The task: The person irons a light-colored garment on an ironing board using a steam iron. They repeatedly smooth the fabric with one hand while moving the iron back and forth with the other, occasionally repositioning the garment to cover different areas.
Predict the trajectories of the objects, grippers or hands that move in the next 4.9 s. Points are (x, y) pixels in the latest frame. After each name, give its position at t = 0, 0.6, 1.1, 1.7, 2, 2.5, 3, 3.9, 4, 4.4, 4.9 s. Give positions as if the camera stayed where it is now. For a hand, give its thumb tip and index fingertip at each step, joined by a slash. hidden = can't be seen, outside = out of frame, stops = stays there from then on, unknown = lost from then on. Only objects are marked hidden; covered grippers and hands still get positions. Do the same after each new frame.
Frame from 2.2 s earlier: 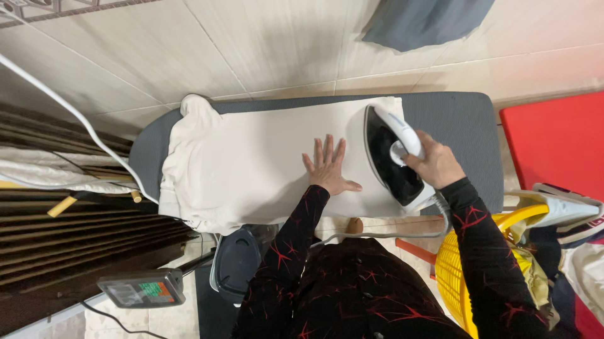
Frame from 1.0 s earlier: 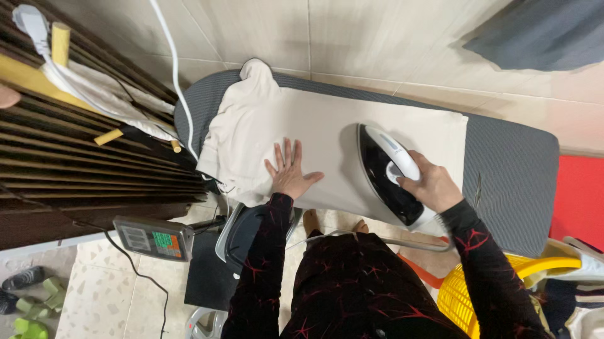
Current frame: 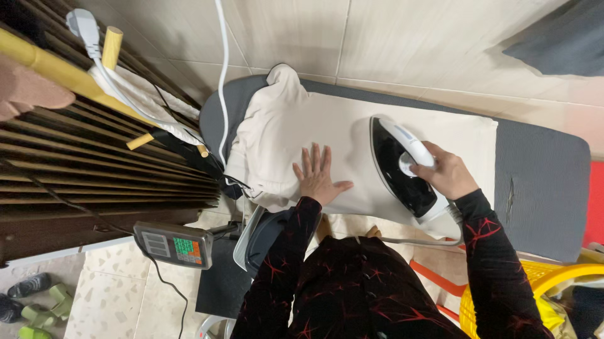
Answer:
black and white steam iron: (406, 167) (376, 156) (355, 145) (329, 142) (325, 149) (328, 154) (373, 152) (453, 177) (460, 179) (483, 178) (495, 177)
left hand: (353, 184)/(326, 146) (349, 185)/(326, 148) (342, 189)/(321, 152) (316, 181)/(274, 148) (315, 186)/(273, 152) (314, 187)/(272, 151) (316, 187)/(276, 150) (401, 176)/(381, 128) (414, 183)/(401, 130) (422, 189)/(420, 132) (421, 189)/(421, 131)
right hand: (412, 168)/(416, 147) (382, 158)/(384, 133) (362, 145)/(364, 120) (333, 141)/(333, 113) (332, 150)/(327, 120) (338, 153)/(332, 124) (380, 151)/(386, 124) (463, 181)/(474, 157) (470, 181)/(487, 160) (495, 184)/(513, 169) (505, 177)/(523, 163)

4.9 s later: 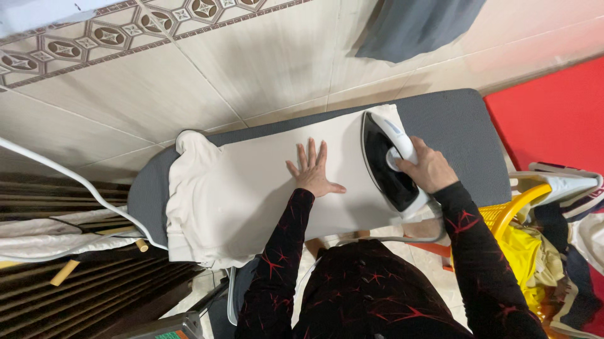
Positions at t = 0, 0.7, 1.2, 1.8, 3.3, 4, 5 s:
black and white steam iron: (392, 162) (416, 165) (394, 155) (390, 180) (326, 190) (309, 196) (272, 222)
left hand: (344, 194)/(322, 141) (344, 193)/(321, 141) (344, 194)/(321, 143) (343, 194)/(320, 142) (258, 225)/(227, 191) (250, 233)/(210, 198) (247, 235)/(201, 200)
right hand: (397, 160)/(409, 139) (420, 163)/(435, 139) (401, 156)/(416, 137) (397, 180)/(404, 156) (336, 192)/(335, 163) (320, 199)/(314, 169) (285, 225)/(268, 199)

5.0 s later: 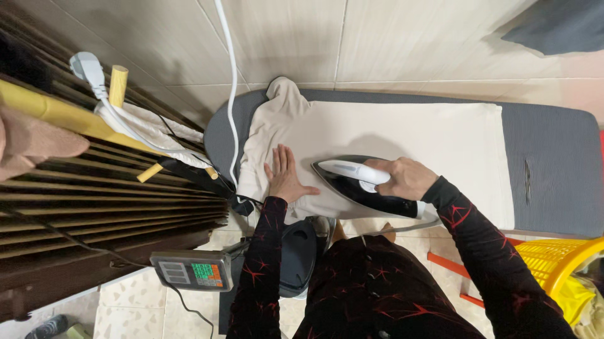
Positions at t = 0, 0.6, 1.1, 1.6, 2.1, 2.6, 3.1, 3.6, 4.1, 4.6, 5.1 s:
black and white steam iron: (366, 185) (348, 163) (347, 153) (369, 149) (403, 153) (439, 162) (469, 170) (490, 168) (513, 178) (513, 165) (512, 174)
left hand: (319, 194)/(285, 147) (319, 195)/(285, 150) (318, 196)/(284, 150) (319, 194)/(285, 149) (318, 194)/(285, 147) (328, 188)/(297, 145) (413, 178)/(401, 123) (417, 179)/(406, 126) stops
right hand: (382, 190)/(368, 162) (356, 162)/(360, 132) (349, 150)/(352, 125) (375, 147)/(381, 123) (414, 153)/(422, 125) (449, 162)/(455, 139) (479, 170)/(489, 147) (501, 170)/(518, 152) (520, 178)/(539, 164) (525, 167)/(541, 152) (521, 172)/(533, 157)

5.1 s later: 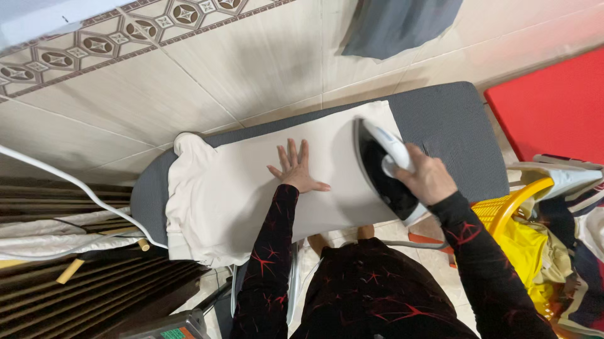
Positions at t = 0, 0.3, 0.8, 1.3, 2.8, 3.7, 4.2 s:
black and white steam iron: (388, 169) (367, 158) (389, 157) (409, 162) (338, 183) (305, 176) (281, 184)
left hand: (329, 192)/(303, 141) (329, 192)/(304, 141) (329, 193)/(304, 141) (330, 193)/(305, 142) (280, 196)/(262, 172) (252, 199)/(231, 180) (250, 197)/(228, 178)
right hand: (392, 166)/(402, 146) (368, 155)/(380, 139) (394, 154)/(407, 133) (416, 159)/(430, 138) (340, 178)/(354, 158) (303, 172)/(316, 154) (278, 179)/(289, 157)

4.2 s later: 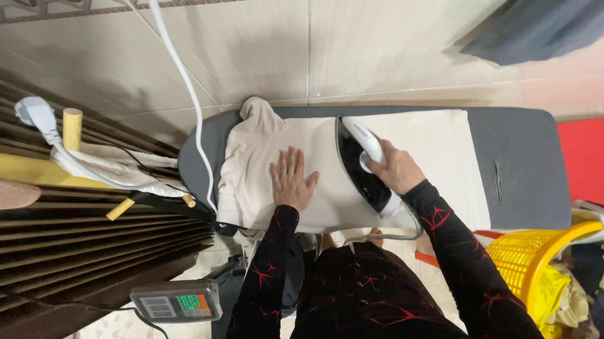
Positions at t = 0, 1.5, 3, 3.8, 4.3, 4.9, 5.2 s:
black and white steam iron: (365, 165) (323, 172) (444, 206) (481, 185) (467, 179) (480, 170) (478, 176)
left hand: (316, 172)/(299, 148) (302, 204)/(266, 159) (399, 203)/(388, 151) (401, 210)/(398, 153) stops
right hand: (367, 159)/(379, 141) (325, 169)/(326, 143) (453, 206)/(469, 188) (492, 184)/(508, 169) (476, 177)/(489, 161) (489, 168)/(505, 151) (485, 175)/(500, 160)

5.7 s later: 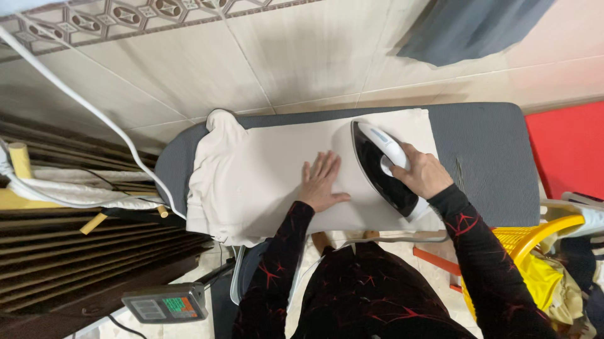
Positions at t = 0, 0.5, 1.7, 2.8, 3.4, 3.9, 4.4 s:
black and white steam iron: (386, 169) (364, 174) (301, 192) (252, 186) (253, 213) (282, 222) (343, 207)
left hand: (351, 199)/(337, 156) (280, 190)/(255, 162) (246, 217)/(217, 178) (242, 223)/(207, 181) (239, 225)/(208, 180) (238, 224)/(207, 179) (268, 178)/(251, 158)
right hand: (393, 167)/(402, 143) (368, 171)/(377, 150) (306, 193)/(309, 168) (246, 182)/(259, 164) (258, 216)/(256, 187) (290, 225)/(283, 200) (352, 210)/(356, 183)

